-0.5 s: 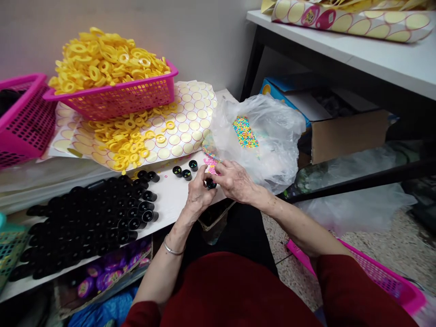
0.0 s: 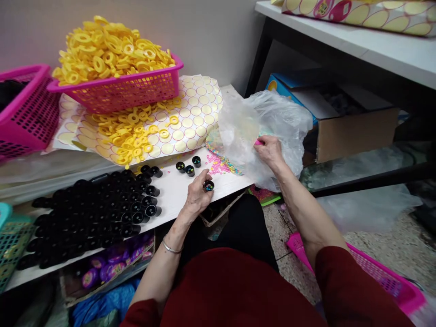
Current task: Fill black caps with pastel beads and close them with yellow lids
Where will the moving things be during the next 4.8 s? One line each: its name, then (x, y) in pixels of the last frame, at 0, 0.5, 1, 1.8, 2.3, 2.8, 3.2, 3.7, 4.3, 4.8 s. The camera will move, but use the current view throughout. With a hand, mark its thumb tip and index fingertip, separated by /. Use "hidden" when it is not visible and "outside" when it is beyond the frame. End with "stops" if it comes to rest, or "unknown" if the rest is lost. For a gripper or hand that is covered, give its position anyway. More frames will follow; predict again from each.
small pink scoop: (258, 143) (256, 140) (252, 137) (227, 180) (221, 216) (250, 243) (248, 232) (262, 190) (250, 135) (255, 136)
black cap: (208, 186) (212, 185) (215, 181) (221, 186) (192, 182) (176, 185) (181, 170) (187, 165) stops
left hand: (209, 190)/(209, 170) (216, 188)/(212, 170) (219, 184)/(215, 167) (228, 190)/(222, 167) (202, 186)/(195, 173) (183, 186)/(178, 180) (188, 171)/(185, 168) (162, 188)/(156, 187) (158, 188)/(157, 186) (191, 183)/(192, 178)
right hand: (255, 144)/(252, 144) (251, 142)/(253, 142) (250, 140)/(248, 141) (232, 183)/(222, 183) (221, 223)/(219, 212) (249, 250)/(248, 241) (247, 240)/(246, 231) (261, 194)/(260, 185) (248, 143)/(248, 142) (250, 137)/(255, 135)

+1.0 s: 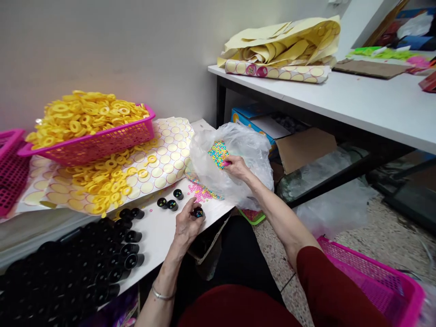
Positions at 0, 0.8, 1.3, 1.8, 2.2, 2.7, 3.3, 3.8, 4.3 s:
small pink scoop: (225, 163) (207, 210) (207, 250) (242, 274) (237, 262) (240, 213) (224, 161) (226, 163) (214, 201)
black cap: (198, 213) (203, 217) (175, 218) (158, 225) (163, 208) (168, 201) stops
black cap: hidden hidden hidden hidden hidden hidden hidden (172, 219) (203, 209)
left hand: (202, 215)/(196, 197) (211, 220)/(201, 197) (186, 220)/(177, 208) (166, 225)/(161, 219) (171, 207)/(167, 204) (143, 232)/(137, 232) (139, 233)/(139, 230) (173, 220)/(174, 214) (209, 211)/(206, 202)
right hand: (224, 166)/(223, 168) (212, 212)/(203, 213) (207, 259)/(205, 245) (241, 284)/(239, 272) (237, 272)/(235, 261) (239, 218)/(237, 209) (224, 168)/(224, 167) (222, 165)/(226, 162) (213, 205)/(211, 204)

